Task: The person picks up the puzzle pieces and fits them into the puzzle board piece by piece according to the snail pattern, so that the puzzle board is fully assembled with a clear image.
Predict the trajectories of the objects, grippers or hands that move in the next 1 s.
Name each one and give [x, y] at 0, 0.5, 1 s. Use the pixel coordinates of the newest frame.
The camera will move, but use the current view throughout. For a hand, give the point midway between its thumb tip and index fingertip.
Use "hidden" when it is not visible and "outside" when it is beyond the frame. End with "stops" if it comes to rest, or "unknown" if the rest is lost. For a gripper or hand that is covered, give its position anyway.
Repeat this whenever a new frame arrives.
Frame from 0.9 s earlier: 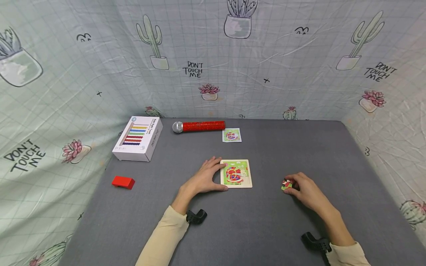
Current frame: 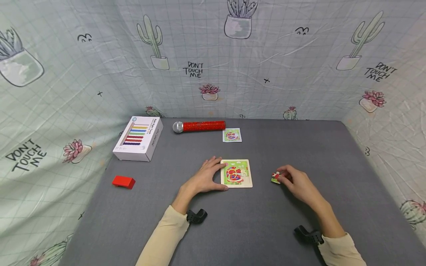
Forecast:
small green and red puzzle piece: [276, 177] [259, 175] hidden
right hand: [277, 176] [259, 173] unknown

